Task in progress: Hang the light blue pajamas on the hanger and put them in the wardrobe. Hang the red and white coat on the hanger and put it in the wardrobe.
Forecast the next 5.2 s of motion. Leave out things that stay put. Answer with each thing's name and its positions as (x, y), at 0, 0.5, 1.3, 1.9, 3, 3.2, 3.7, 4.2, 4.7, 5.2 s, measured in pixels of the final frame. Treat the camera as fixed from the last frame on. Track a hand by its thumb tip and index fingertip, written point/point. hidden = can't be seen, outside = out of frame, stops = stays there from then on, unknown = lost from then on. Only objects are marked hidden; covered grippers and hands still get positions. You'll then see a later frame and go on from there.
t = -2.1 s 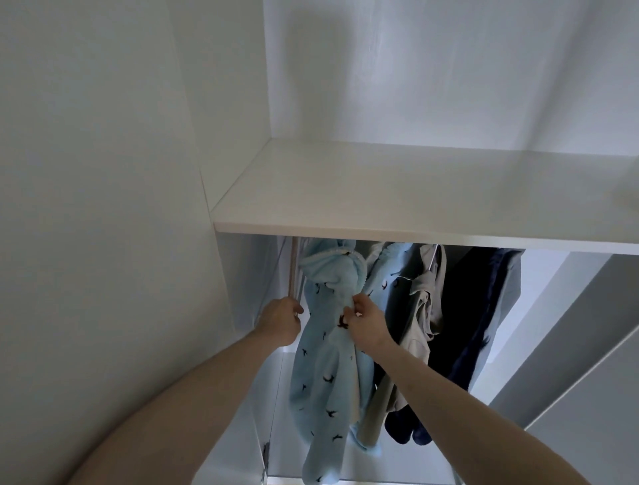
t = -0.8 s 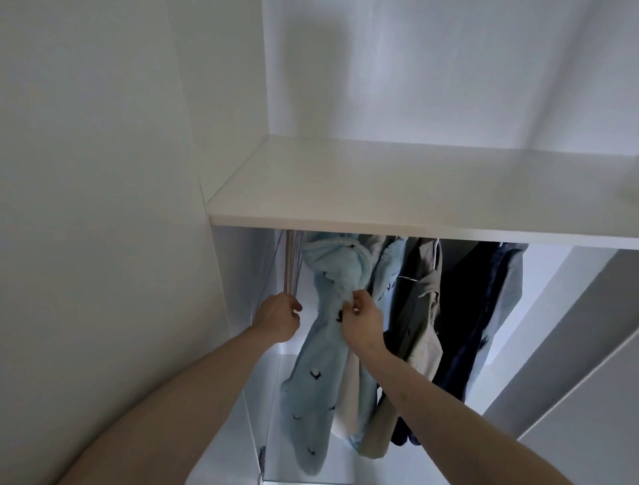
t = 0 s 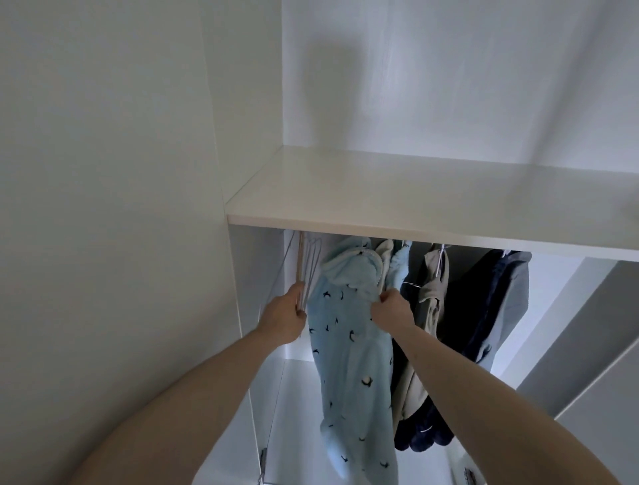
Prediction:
light blue bird-print pajama top: (352, 350) (330, 359) (330, 359) (330, 359) (330, 359) (330, 359) hidden hidden hidden hidden
bunch of pink and white hangers: (303, 268) (305, 282) (294, 281) (300, 279) (300, 279) hidden hidden hidden hidden hidden
white wire hanger: (316, 268) (316, 279) (326, 288) (353, 325) outside outside hidden hidden hidden hidden
left hand: (300, 309)/(303, 281) (306, 309)/(308, 314) (291, 320)/(291, 313) (295, 344)/(285, 314) outside outside unknown
right hand: (379, 307)/(381, 302) (312, 295)/(309, 296) (335, 310)/(330, 313) (368, 380)/(363, 387) outside unknown

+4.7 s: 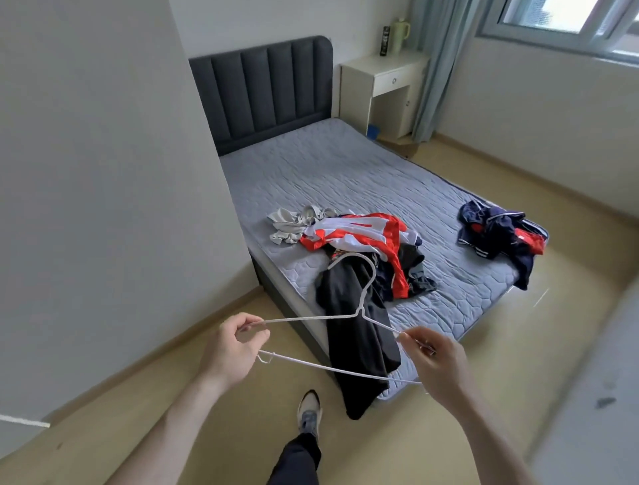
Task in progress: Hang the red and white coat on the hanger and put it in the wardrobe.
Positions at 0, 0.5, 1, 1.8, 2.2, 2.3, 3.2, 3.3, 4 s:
white wire hanger: (347, 338) (377, 238) (407, 213) (437, 230) (434, 234) (435, 222) (406, 272) (402, 263) (413, 248)
red and white coat: (361, 237) (361, 237) (361, 237) (369, 225) (381, 214) (388, 203) (378, 246) (376, 251) (381, 248)
left hand: (263, 336)/(263, 333) (330, 247)/(318, 236) (354, 249)/(351, 248) (413, 266)/(407, 266) (395, 249)/(395, 244) (396, 245)/(400, 238) (364, 322)/(365, 323) (359, 306)/(357, 307) (363, 273)/(359, 276)
right hand: (399, 341)/(397, 346) (420, 244)/(417, 248) (427, 223)/(423, 227) (448, 242)/(449, 244) (449, 245)/(452, 245) (448, 234)/(454, 236) (416, 276)/(429, 277) (412, 272)/(426, 273) (420, 260)/(433, 258)

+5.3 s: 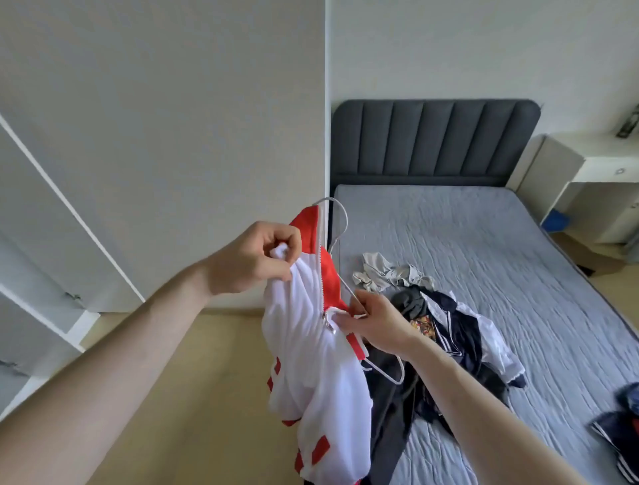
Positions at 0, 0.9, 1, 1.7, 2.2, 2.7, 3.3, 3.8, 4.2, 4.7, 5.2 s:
white wire hanger: (349, 295) (364, 230) (358, 226) (372, 216) (384, 210) (403, 219) (387, 252) (388, 241) (400, 228) (355, 229) (423, 216)
red and white coat: (318, 360) (319, 289) (315, 289) (323, 321) (339, 310) (344, 319) (340, 332) (344, 327) (347, 328) (330, 320) (341, 310)
left hand: (287, 276)/(285, 266) (307, 215)/(303, 214) (316, 210)/(313, 208) (316, 290)/(308, 298) (331, 304)/(335, 320) (348, 296)/(352, 305) (354, 271)/(366, 272) (344, 278)/(345, 291) (307, 322)/(302, 336) (364, 267)/(350, 242) (322, 204)/(294, 215)
right hand: (332, 319)/(355, 320) (356, 250)/(387, 252) (336, 251)/(364, 250) (342, 227)/(356, 228) (361, 227)/(376, 226) (387, 228)/(384, 226) (334, 260)/(363, 263) (352, 265)/(372, 266) (369, 254)/(398, 253) (347, 251)/(376, 243) (433, 248)/(449, 248)

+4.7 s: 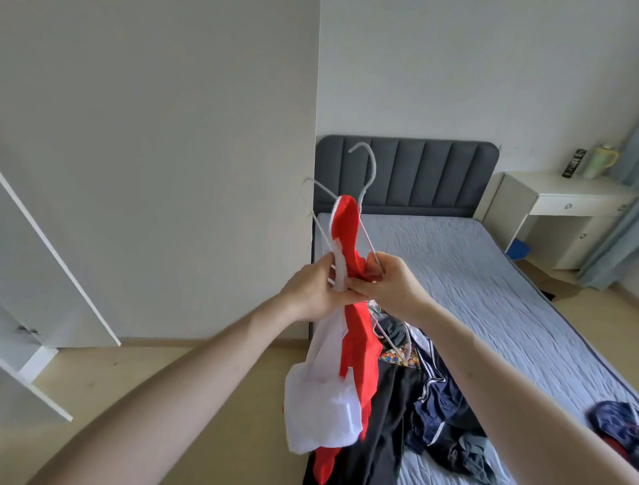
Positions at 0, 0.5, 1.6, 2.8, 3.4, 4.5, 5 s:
white wire hanger: (359, 260) (419, 248) (354, 255) (390, 209) (335, 209) (377, 184) (388, 215)
red and white coat: (336, 350) (346, 339) (268, 286) (321, 269) (304, 283) (347, 266) (356, 295)
left hand: (370, 297)/(353, 273) (328, 236)/(300, 246) (296, 171)/(276, 190) (349, 137)/(313, 151) (281, 136)/(272, 147) (339, 122)/(332, 134) (295, 294)/(304, 283)
right hand: (351, 282)/(380, 274) (428, 278)/(445, 278) (388, 244)/(376, 252) (472, 294)/(448, 295) (430, 256)/(425, 264) (405, 174)/(401, 182) (411, 201)/(396, 196)

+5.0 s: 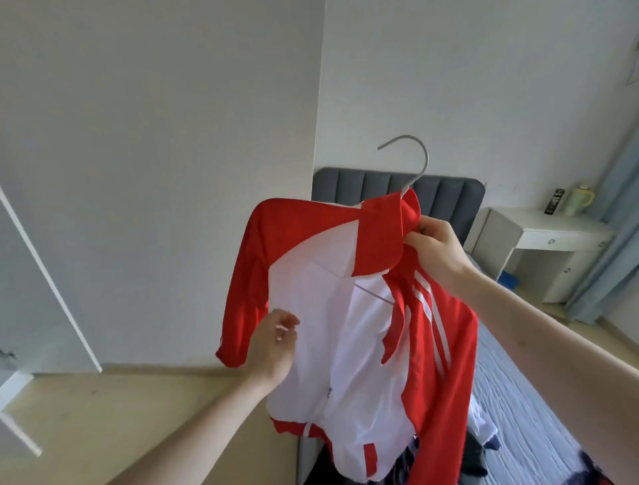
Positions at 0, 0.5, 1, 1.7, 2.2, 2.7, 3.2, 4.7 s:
white wire hanger: (379, 250) (374, 248) (402, 312) (454, 449) (455, 484) (455, 484) (455, 484) (461, 342)
red and white coat: (349, 325) (342, 296) (369, 341) (404, 462) (396, 476) (391, 474) (391, 479) (467, 375)
left hand: (291, 323)/(300, 312) (326, 374)/(318, 354) (316, 390)/(315, 399) (370, 468)/(368, 474) (380, 482)/outside outside (347, 484)/(349, 484) (422, 344)/(416, 341)
right hand: (401, 238)/(386, 233) (397, 239)/(386, 233) (418, 311)/(410, 310) (466, 459)/(459, 457) outside outside outside (477, 354)/(499, 362)

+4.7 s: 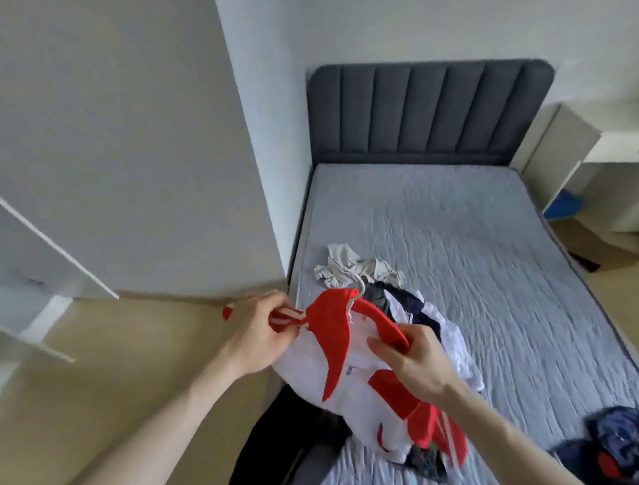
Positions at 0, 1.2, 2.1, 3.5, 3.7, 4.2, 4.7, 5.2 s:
white wire hanger: (349, 330) outside outside outside outside outside outside outside
red and white coat: (349, 375) outside outside outside outside outside outside outside
left hand: (302, 326)/(295, 322) outside outside outside outside outside outside outside
right hand: (376, 346)/(407, 359) outside outside outside outside outside outside outside

